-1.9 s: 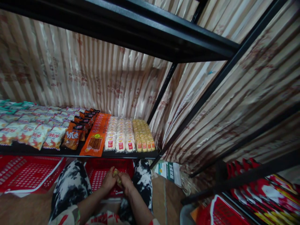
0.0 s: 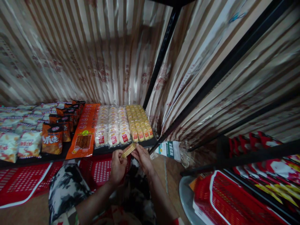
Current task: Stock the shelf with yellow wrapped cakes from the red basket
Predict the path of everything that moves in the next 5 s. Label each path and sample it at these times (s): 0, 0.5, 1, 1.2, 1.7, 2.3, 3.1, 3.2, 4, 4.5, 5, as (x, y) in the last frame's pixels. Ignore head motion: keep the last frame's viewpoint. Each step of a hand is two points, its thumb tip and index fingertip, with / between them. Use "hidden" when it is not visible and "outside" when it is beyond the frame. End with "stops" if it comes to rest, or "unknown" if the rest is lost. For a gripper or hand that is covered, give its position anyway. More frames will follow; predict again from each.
yellow wrapped cake: (128, 150) (125, 150) (127, 153) (129, 153) (134, 148) (137, 146) (139, 142) (139, 141) (137, 139) stops
left hand: (126, 157)/(124, 154) (119, 155)/(121, 151) (122, 153)/(125, 150) (126, 152)/(129, 150) (132, 153)/(132, 143) (134, 153)/(135, 144) (136, 148)/(137, 139) (136, 147)/(137, 138) (134, 145)/(135, 138) stops
right hand: (137, 144)/(134, 145) (132, 147)/(130, 145) (130, 157)/(131, 152) (130, 158)/(132, 149) (134, 153)/(135, 147) (137, 151)/(137, 145) (141, 146)/(141, 140) (140, 145)/(141, 139) (137, 144)/(140, 138) stops

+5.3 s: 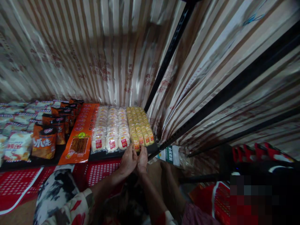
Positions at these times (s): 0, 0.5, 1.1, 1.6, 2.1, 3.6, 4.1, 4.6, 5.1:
right hand: (136, 149)/(139, 143) (136, 149)/(139, 143) (136, 149)/(140, 144) (137, 151)/(142, 146) (136, 149)/(141, 144) (142, 142)/(145, 142) (144, 141)/(144, 143) (144, 143)/(143, 143) (139, 147)/(141, 144)

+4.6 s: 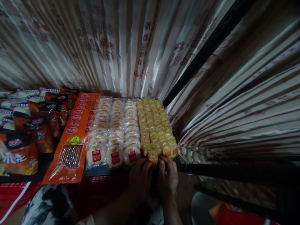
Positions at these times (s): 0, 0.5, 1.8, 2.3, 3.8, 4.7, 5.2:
yellow wrapped cake: (153, 157) (154, 157) (161, 159) (159, 155) (159, 153) (159, 153) (157, 150)
left hand: (149, 168)/(151, 163) (149, 171)/(152, 163) (154, 171)/(157, 163) (150, 170)/(156, 161) (158, 174)/(164, 164) stops
right hand: (162, 162)/(160, 158) (154, 166)/(157, 159) (158, 165)/(166, 157) (156, 162)/(163, 160) (168, 163)/(170, 156) (171, 163)/(171, 155) (167, 153)/(181, 144)

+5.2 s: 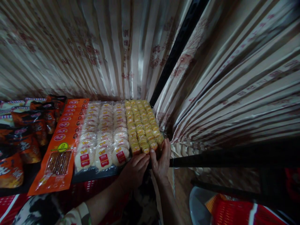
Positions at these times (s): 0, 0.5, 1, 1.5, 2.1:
right hand: (153, 149)/(166, 139) (151, 148)/(165, 138) (161, 152)/(167, 142) (161, 151)/(171, 144) (161, 147)/(166, 141)

